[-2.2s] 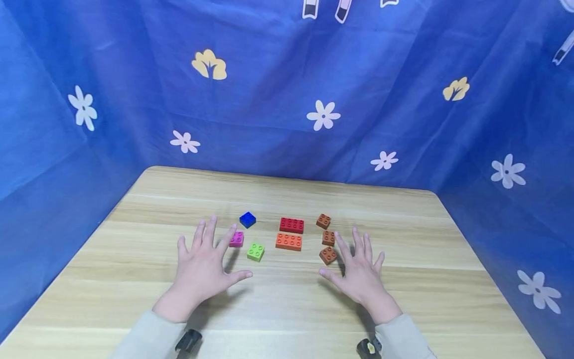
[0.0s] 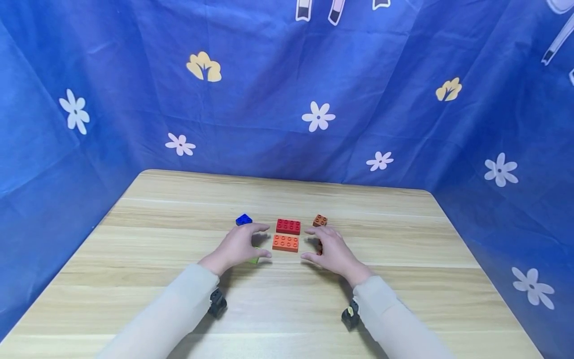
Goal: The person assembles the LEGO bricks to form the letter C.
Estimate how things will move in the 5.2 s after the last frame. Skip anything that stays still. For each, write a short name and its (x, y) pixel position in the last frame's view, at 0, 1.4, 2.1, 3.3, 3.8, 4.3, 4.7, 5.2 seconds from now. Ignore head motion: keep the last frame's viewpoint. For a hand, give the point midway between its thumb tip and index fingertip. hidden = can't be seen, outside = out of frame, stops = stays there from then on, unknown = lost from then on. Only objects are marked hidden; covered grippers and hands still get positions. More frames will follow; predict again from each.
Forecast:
long orange brick: (285, 243) (286, 244) (288, 257) (291, 285) stops
left hand: (255, 242) (261, 243) (263, 257) (265, 287) unknown
right hand: (289, 243) (280, 245) (283, 257) (287, 287) (287, 288) (300, 266) (309, 254) (308, 256)

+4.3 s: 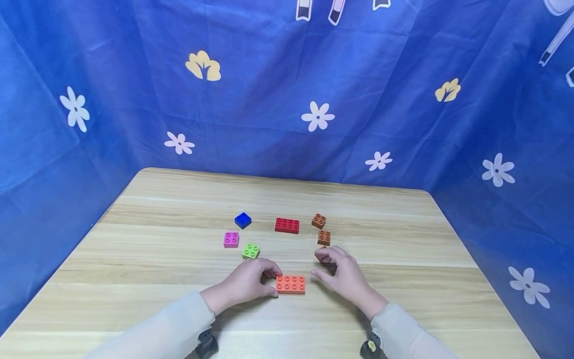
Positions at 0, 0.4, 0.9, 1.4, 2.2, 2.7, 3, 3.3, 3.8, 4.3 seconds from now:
square brown brick: (323, 255) (323, 255) (323, 254) (323, 254) (310, 274) (307, 279) stops
right hand: (299, 264) (308, 252) (307, 254) (307, 254) (293, 276) (289, 282) stops

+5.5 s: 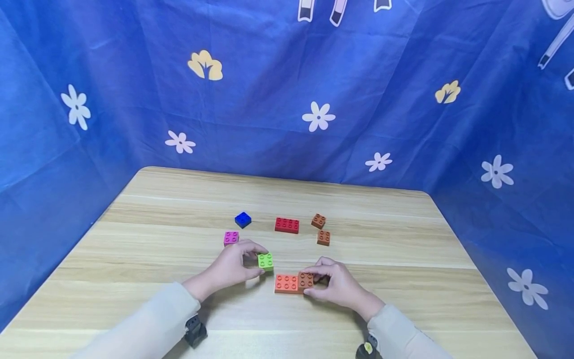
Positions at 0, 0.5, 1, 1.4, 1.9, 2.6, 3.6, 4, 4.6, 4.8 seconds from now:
square lime green brick: (265, 261) (275, 277) (277, 279) stops
square pink brick: (231, 238) (231, 238) (231, 238) (231, 238) (231, 238) (231, 238) (231, 238) (231, 239) (248, 251) (259, 258)
left hand: (249, 265) (260, 279) (261, 282) (260, 283) (260, 283) (259, 283) (220, 241) (216, 240) (233, 253) (244, 262)
right hand: (289, 285) (288, 285) (289, 285) (289, 285) (280, 283) (265, 284) stops

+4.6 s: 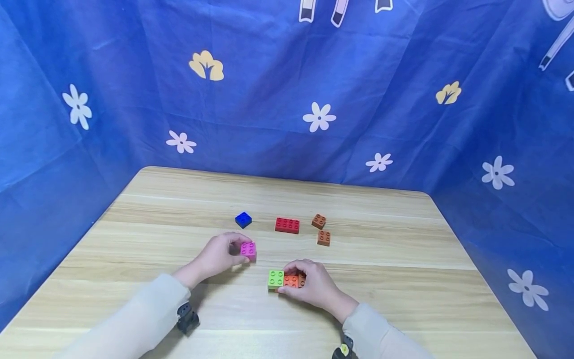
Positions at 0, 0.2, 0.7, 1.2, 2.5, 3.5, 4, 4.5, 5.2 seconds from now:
square pink brick: (248, 251) (259, 258) (274, 273) stops
left hand: (233, 253) (245, 262) (261, 277) (262, 279) stops
right hand: (265, 284) (265, 284) (266, 283) (265, 282) (266, 283) (266, 283) (266, 283) (279, 271) (309, 241)

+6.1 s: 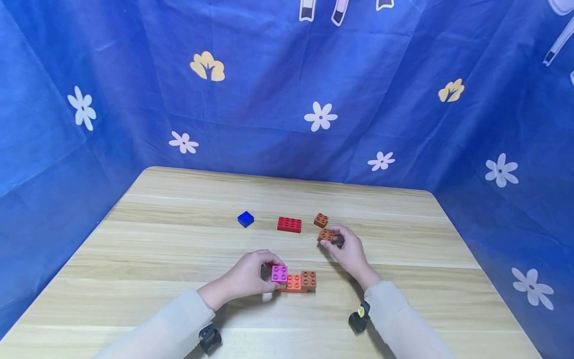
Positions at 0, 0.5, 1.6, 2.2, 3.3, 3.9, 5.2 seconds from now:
square brown brick: (326, 236) (304, 252) (280, 269) stops
square blue brick: (246, 219) (246, 219) (246, 219) (246, 219) (246, 219) (245, 219) (274, 253)
left hand: (267, 280) (267, 280) (267, 279) (267, 279) (225, 224) (229, 220) (258, 255)
right hand: (309, 236) (287, 254) (263, 273) stops

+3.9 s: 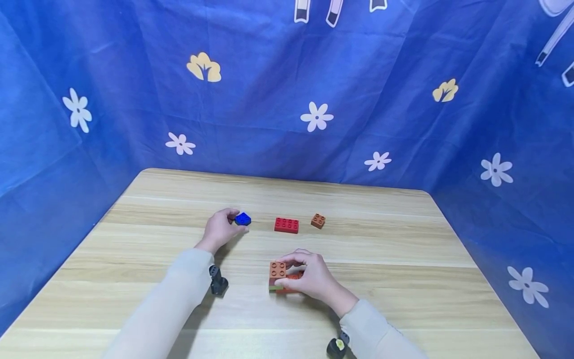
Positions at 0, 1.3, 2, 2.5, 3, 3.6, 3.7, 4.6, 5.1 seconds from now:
square blue brick: (242, 219) (270, 254) (278, 264) stops
left hand: (226, 221) (255, 256) (263, 269) stops
right hand: (259, 274) (261, 274) (261, 274) (261, 274) (261, 275) (263, 273) (267, 269) (274, 227) (273, 226)

